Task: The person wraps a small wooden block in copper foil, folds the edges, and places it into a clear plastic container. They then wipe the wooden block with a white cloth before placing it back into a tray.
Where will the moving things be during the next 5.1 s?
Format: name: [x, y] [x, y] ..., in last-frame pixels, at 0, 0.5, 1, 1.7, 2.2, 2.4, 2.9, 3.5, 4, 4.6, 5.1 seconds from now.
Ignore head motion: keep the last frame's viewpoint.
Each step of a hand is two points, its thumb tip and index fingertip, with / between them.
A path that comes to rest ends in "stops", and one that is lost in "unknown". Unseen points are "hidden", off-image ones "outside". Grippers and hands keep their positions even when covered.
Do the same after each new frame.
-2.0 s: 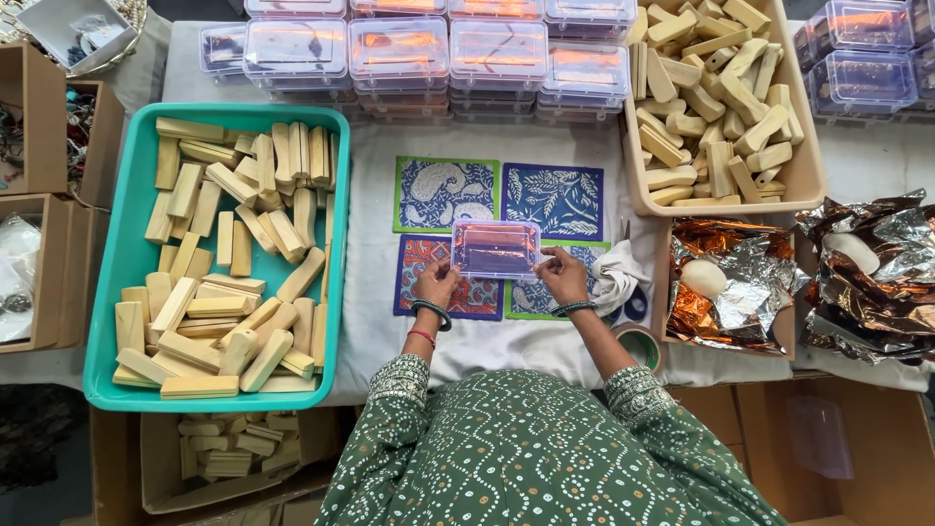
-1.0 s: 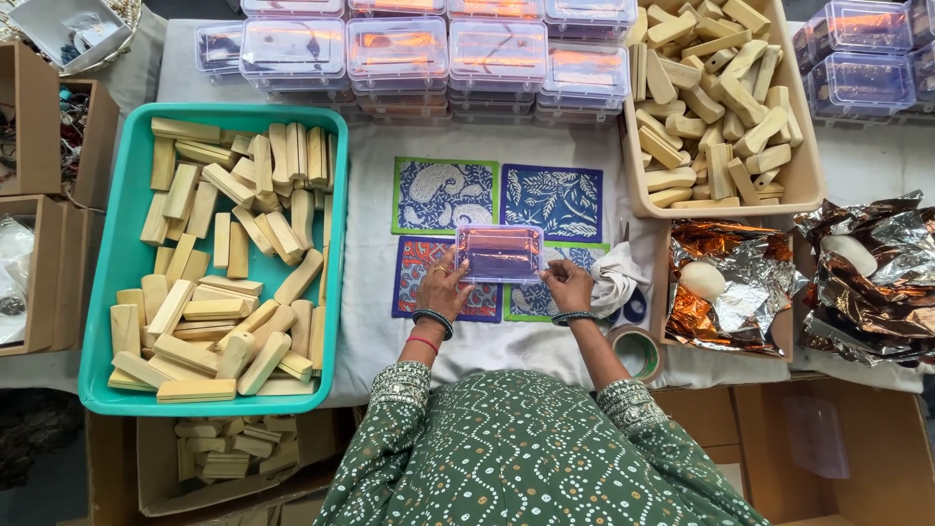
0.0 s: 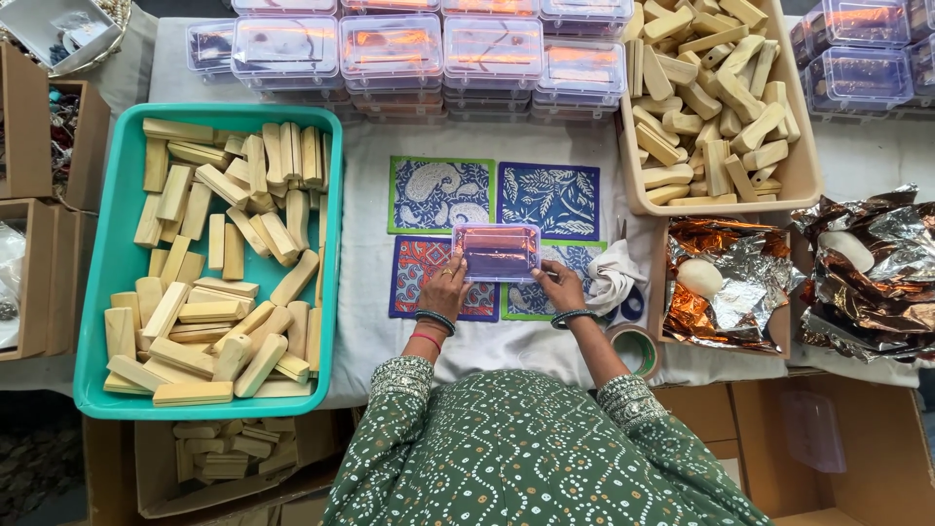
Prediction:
clear plastic container with copper foil inside: [495, 253] [497, 251] [502, 245] [601, 150] [620, 52] [611, 47] [604, 47] [587, 52] stops
white cloth: [614, 278] [614, 278] [614, 278] [614, 278] [614, 278] [614, 278] [614, 278] [613, 272] [591, 246] [568, 261] [557, 241]
pale wooden block: [232, 358] [232, 358] [232, 358] [232, 358] [232, 358] [232, 358] [232, 358] [232, 358] [232, 358] [238, 349] [379, 249]
left hand: [471, 285]/[464, 259] [470, 283]/[456, 254] [462, 265]/[454, 249] [458, 273]/[463, 285] [445, 275]/[459, 297] [445, 275]/[459, 297] [447, 277]/[460, 298] [446, 276]/[457, 295] [413, 276]/[416, 278] [248, 350]/[213, 336] [346, 239]/[371, 233]
right hand: [534, 270]/[537, 261] [535, 269]/[537, 261] [535, 270]/[540, 255] [634, 185]/[632, 179] [652, 82]/[651, 78] [646, 75]/[644, 72] [638, 75]/[641, 70] [595, 285]/[603, 237] [592, 257]/[591, 239] [569, 270]/[570, 249] [564, 257]/[562, 235]

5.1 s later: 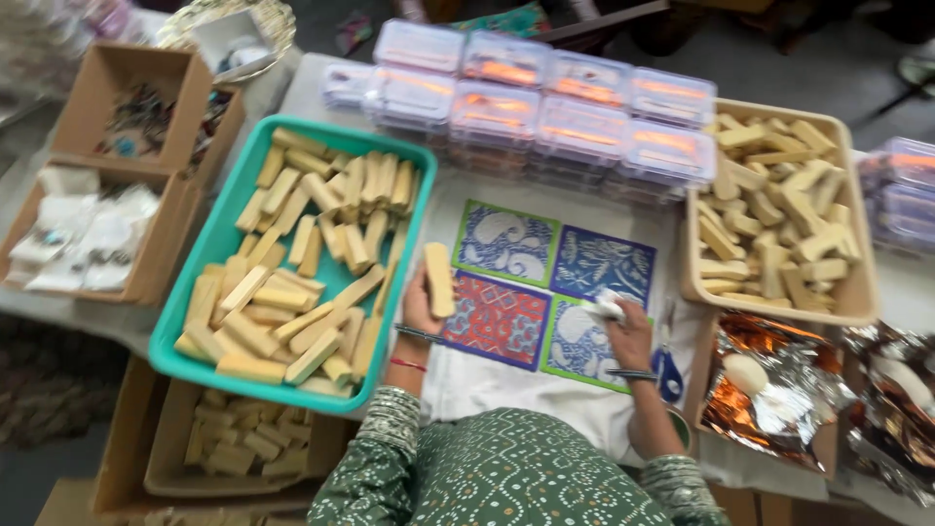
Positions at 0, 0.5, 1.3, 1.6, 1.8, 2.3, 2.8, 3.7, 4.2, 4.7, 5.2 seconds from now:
white cloth: [606, 305] [553, 251] [568, 254] [539, 304] [544, 304] [572, 269] [549, 284] [564, 279] [544, 304] [577, 317] [567, 273]
pale wooden block: [438, 279] [538, 301] [541, 294] [535, 285] [541, 281] [538, 289] [540, 281] [536, 290] [531, 268] [538, 279] [547, 293]
left hand: [419, 261]/[442, 261] [534, 277]/[554, 277] [539, 281]/[550, 275] [529, 276]/[544, 272] [538, 277]/[545, 259] [528, 269]/[550, 272] [512, 261]/[552, 263] [531, 271]/[552, 270] [526, 263]/[538, 254] [525, 255]/[540, 249] [551, 270]/[564, 264]
right hand: [611, 321]/[613, 300] [551, 277]/[555, 248] [563, 265]/[564, 251] [551, 331]/[537, 299] [549, 328]/[547, 295] [566, 274]/[566, 255] [545, 299]/[546, 272] [547, 295]/[553, 265] [538, 319]/[550, 286] [574, 308]/[580, 302] [574, 274]/[568, 247]

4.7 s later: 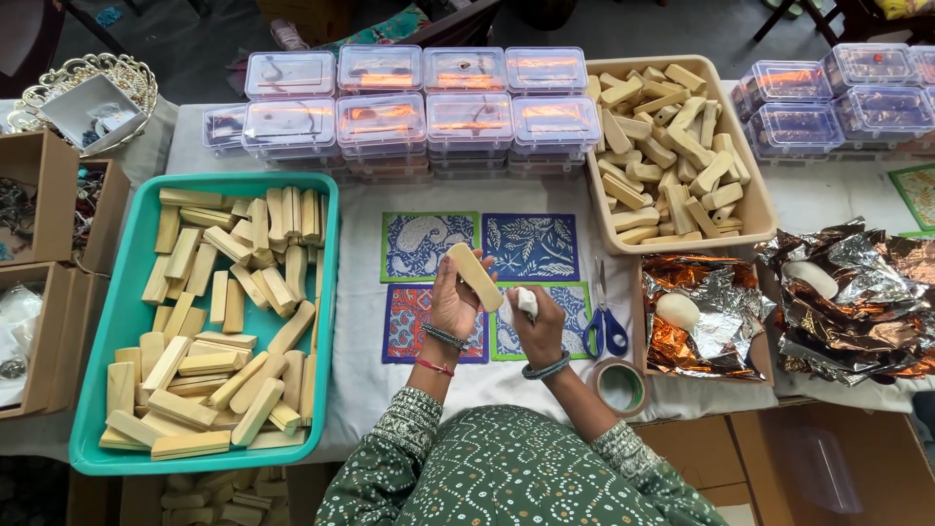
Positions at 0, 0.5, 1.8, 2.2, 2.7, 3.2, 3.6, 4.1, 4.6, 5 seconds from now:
white cloth: [520, 302] [500, 264] [494, 249] [489, 305] [515, 308] [491, 252] [487, 303] [511, 274] [517, 271] [497, 279]
pale wooden block: [475, 276] [487, 288] [485, 281] [467, 276] [470, 290] [488, 302] [455, 289] [492, 259] [497, 275] [483, 295]
left hand: [448, 258]/[462, 248] [477, 266]/[490, 256] [477, 268]/[492, 276] [450, 262]/[468, 256] [450, 262]/[469, 264] [472, 267]/[494, 278] [430, 270]/[430, 260] [491, 282]/[499, 294] [478, 286]/[504, 309] [467, 275]/[491, 268]
right hand: [508, 296]/[512, 289] [498, 264]/[486, 239] [486, 247]/[480, 237] [474, 314]/[481, 281] [504, 307]/[506, 294] [474, 250]/[475, 249] [471, 301]/[475, 281] [503, 275]/[507, 251] [496, 275]/[501, 241] [483, 284]/[489, 264]

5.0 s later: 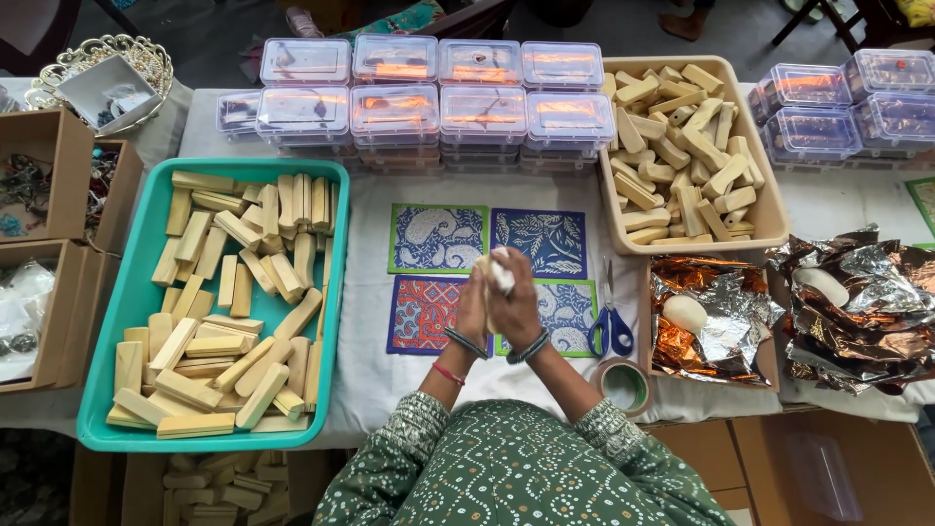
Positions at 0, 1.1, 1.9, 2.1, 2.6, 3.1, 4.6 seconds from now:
white cloth: [501, 273] [472, 317] [472, 322] [482, 316] [476, 271] [477, 318] [555, 314]
pale wooden block: [486, 289] [463, 285] [452, 285] [462, 280] [482, 302] [458, 286] [407, 314]
left hand: [471, 269]/[495, 262] [434, 266]/[470, 266] [424, 265]/[449, 253] [463, 264]/[471, 265] [462, 273]/[476, 258] [455, 273]/[461, 272] [290, 384]/[266, 372]
right hand: [487, 277]/[493, 258] [475, 325]/[464, 294] [472, 333]/[458, 306] [481, 329]/[471, 309] [487, 263]/[500, 233] [473, 320]/[478, 305] [556, 330]/[563, 299]

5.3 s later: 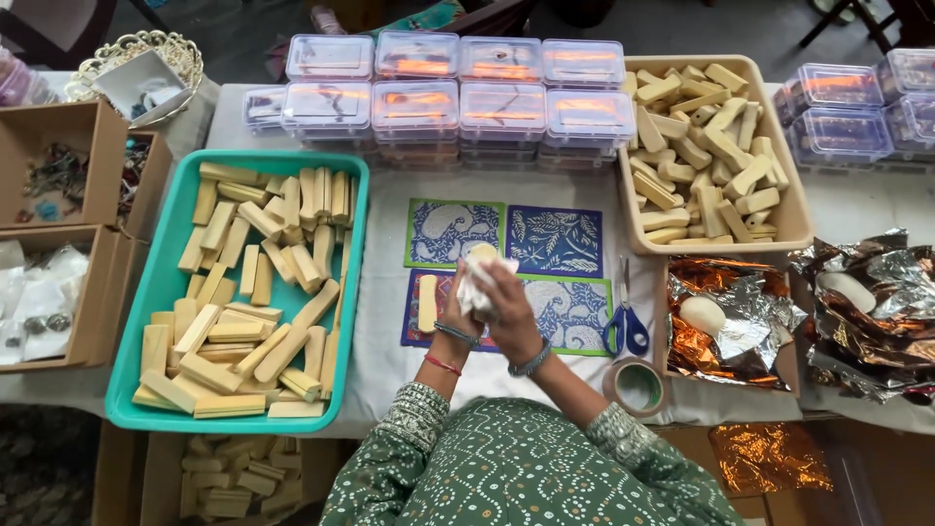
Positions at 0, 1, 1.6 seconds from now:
white cloth: [481, 285] [508, 271] [499, 296]
pale wooden block: [481, 269] [500, 300] [499, 269]
left hand: [456, 261]/[489, 258] [490, 275]/[501, 273] [481, 269]/[497, 256]
right hand: [485, 310]/[478, 278] [516, 291]/[510, 261] [508, 315]/[497, 281]

